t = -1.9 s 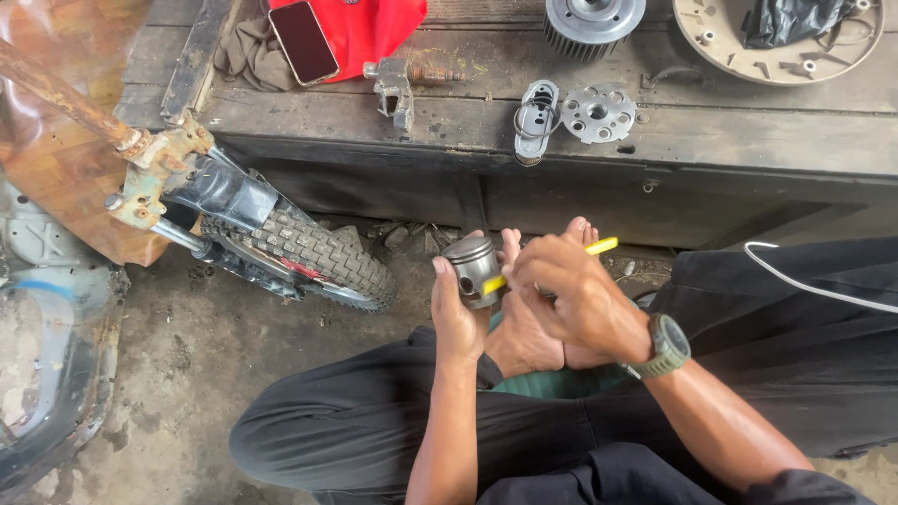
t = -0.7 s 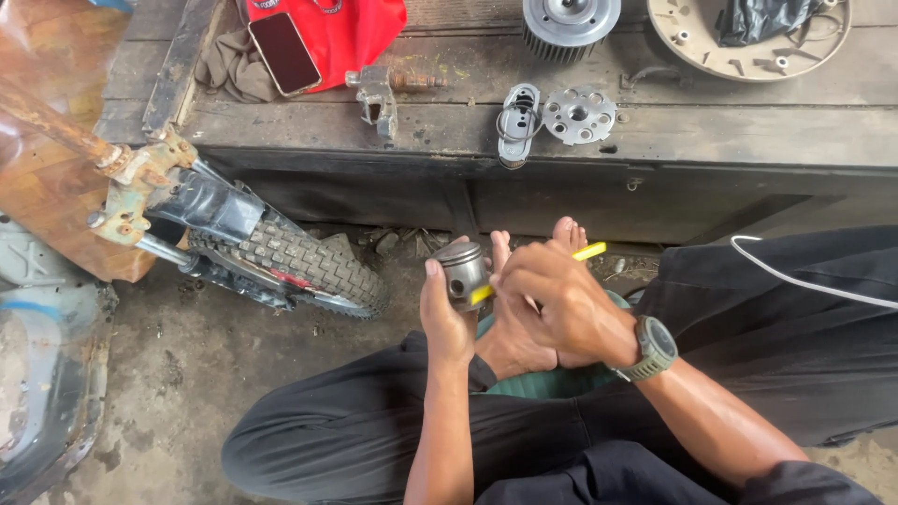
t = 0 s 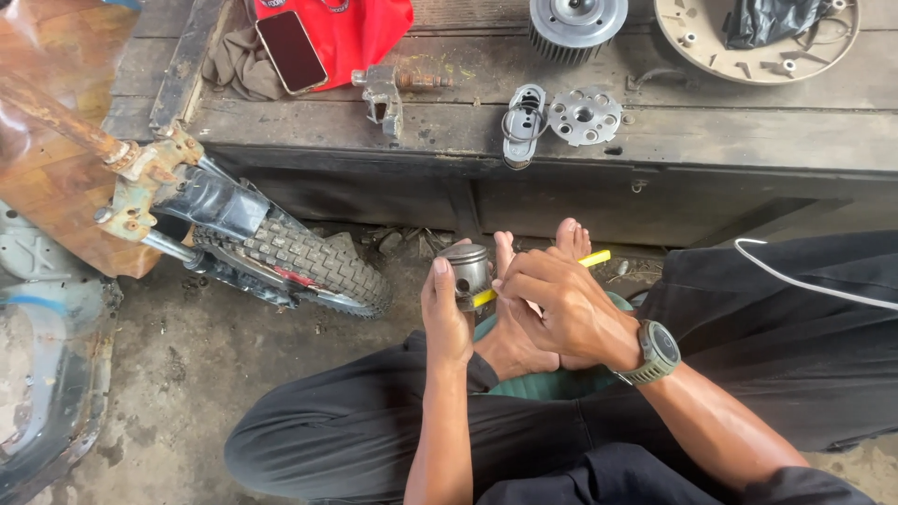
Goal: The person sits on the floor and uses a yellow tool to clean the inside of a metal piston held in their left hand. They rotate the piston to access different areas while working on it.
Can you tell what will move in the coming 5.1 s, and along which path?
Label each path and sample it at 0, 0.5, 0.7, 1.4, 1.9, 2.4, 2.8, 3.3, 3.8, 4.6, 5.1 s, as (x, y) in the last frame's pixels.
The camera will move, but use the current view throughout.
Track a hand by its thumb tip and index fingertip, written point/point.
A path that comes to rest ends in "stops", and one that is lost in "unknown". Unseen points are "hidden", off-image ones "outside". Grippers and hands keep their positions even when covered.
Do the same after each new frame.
silver metal piston: (470, 274) (470, 273) (468, 274) (456, 269) (459, 269) (452, 269) (453, 269) (471, 262) (471, 235) (485, 227) (474, 220)
thin yellow tool: (484, 297) (487, 287) (491, 272) (480, 285) (478, 270) (479, 283) (478, 280) (482, 251) (534, 198) (532, 201) (509, 231)
left hand: (438, 258)/(469, 239) (442, 258)/(467, 241) (443, 257)/(461, 240) (421, 266)/(447, 241) (434, 259)/(452, 234) (418, 263)/(436, 236) (418, 266)/(441, 238) (436, 254)/(460, 226) (426, 224)/(463, 190) (458, 224)/(466, 183) (445, 215)/(462, 177)
right hand: (506, 294)/(515, 305) (514, 285)/(521, 295) (517, 272)/(524, 285) (502, 285)/(506, 290) (498, 275)/(498, 277) (499, 285)/(499, 285) (496, 289)/(494, 286) (510, 266)/(511, 261) (562, 206)/(567, 199) (556, 204)/(554, 200) (532, 228)/(539, 239)

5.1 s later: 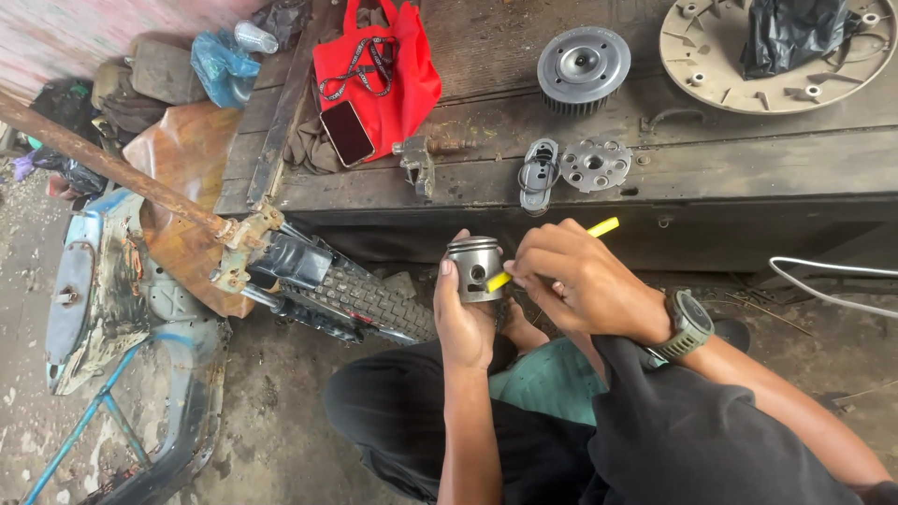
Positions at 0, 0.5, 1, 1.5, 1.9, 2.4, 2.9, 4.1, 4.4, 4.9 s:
silver metal piston: (477, 269) (471, 271) (469, 271) (463, 272) (461, 276) (460, 277) (466, 281) (469, 289) (469, 290) (462, 296)
thin yellow tool: (498, 281) (488, 283) (488, 276) (485, 269) (474, 287) (466, 292) (474, 291) (475, 297) (481, 291) (475, 302)
left hand: (449, 267)/(467, 233) (441, 268)/(459, 237) (443, 270)/(457, 239) (437, 270)/(451, 242) (438, 269)/(456, 245) (434, 266)/(458, 241) (441, 274)/(456, 250) (443, 283)/(460, 257) (442, 284)/(458, 258) (435, 290)/(450, 263)
right hand: (518, 278)/(524, 286) (508, 280)/(515, 290) (507, 274)/(514, 284) (505, 270)/(509, 279) (495, 285)/(496, 295) (486, 291)/(489, 300) (485, 284)/(495, 292) (491, 294)/(495, 299) (495, 289)/(499, 295) (491, 300)/(495, 307)

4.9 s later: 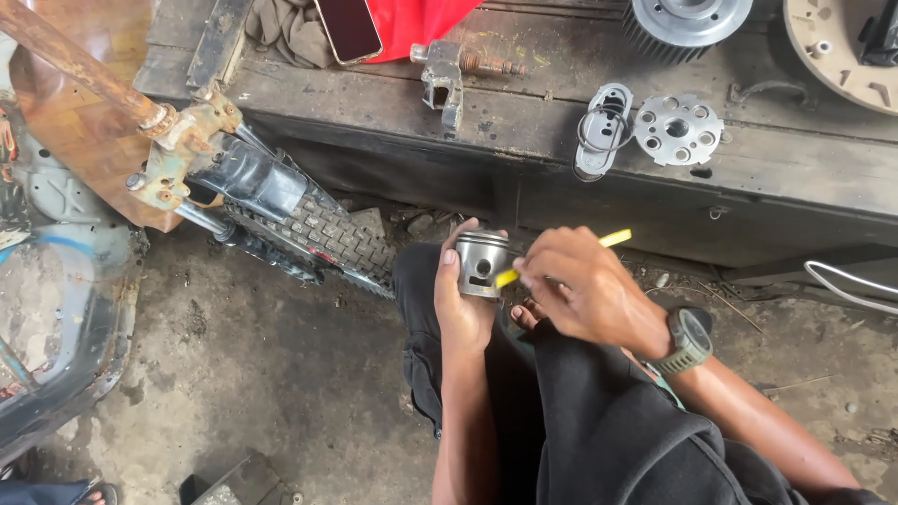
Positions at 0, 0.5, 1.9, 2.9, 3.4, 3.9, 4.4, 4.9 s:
thin yellow tool: (507, 278) (510, 276) (508, 282) (511, 283) (512, 281) (508, 290) (515, 281) (506, 299)
left hand: (451, 253)/(469, 221) (453, 256)/(468, 223) (444, 263)/(457, 228) (448, 266)/(458, 227) (444, 265)/(452, 222) (448, 267)/(451, 224) (443, 271)/(439, 226) (446, 276)/(444, 230)
right hand: (527, 279)/(531, 288) (530, 279)/(532, 287) (528, 284)/(530, 290) (530, 284)/(531, 290) (529, 281)/(531, 286) (526, 291)/(529, 296) (532, 279)/(537, 286) (525, 299)/(532, 307)

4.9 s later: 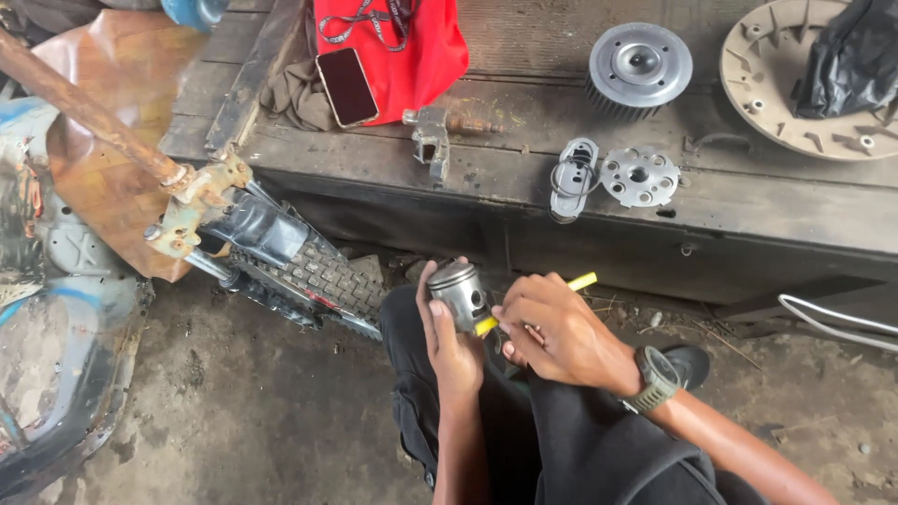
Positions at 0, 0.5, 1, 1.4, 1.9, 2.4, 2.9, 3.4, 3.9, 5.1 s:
thin yellow tool: (485, 325) (497, 307) (484, 322) (495, 311) (483, 326) (498, 306) (481, 328) (492, 310) (477, 330) (491, 314)
right hand: (503, 325)/(510, 333) (514, 310)/(521, 317) (500, 323)/(509, 331) (511, 312)/(516, 317) (500, 325)/(509, 336) (514, 306)/(519, 313) (497, 327)/(505, 337) (511, 311)/(515, 318) (493, 330)/(503, 341) (510, 312)/(517, 322)

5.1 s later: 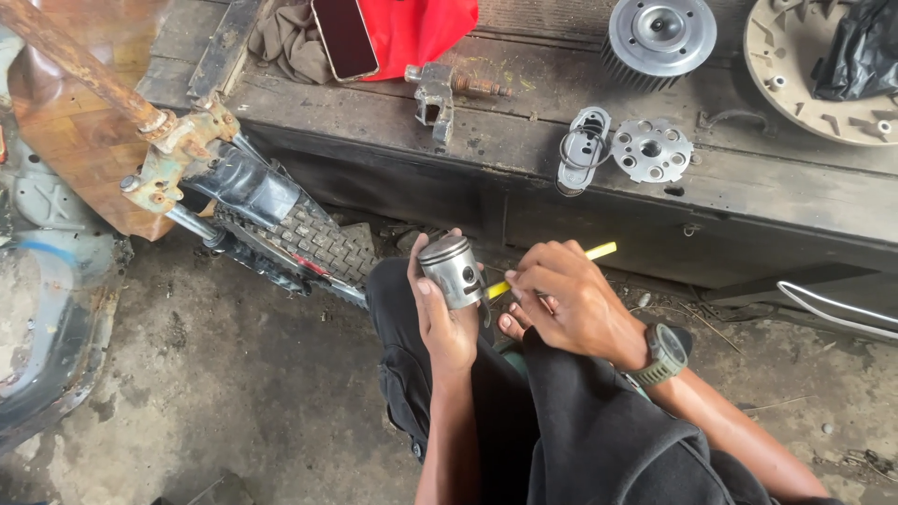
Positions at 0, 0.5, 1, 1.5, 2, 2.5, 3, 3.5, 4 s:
thin yellow tool: (497, 289) (483, 305) (496, 291) (488, 303) (499, 289) (488, 304) (494, 294) stops
right hand: (516, 289)/(523, 298) (500, 302)/(510, 315) (515, 289)/(522, 300) (506, 301)/(510, 311) (516, 291)/(523, 299) (505, 304)/(514, 315) (512, 295)/(521, 304) (509, 297)/(517, 308) (510, 295)/(511, 298)

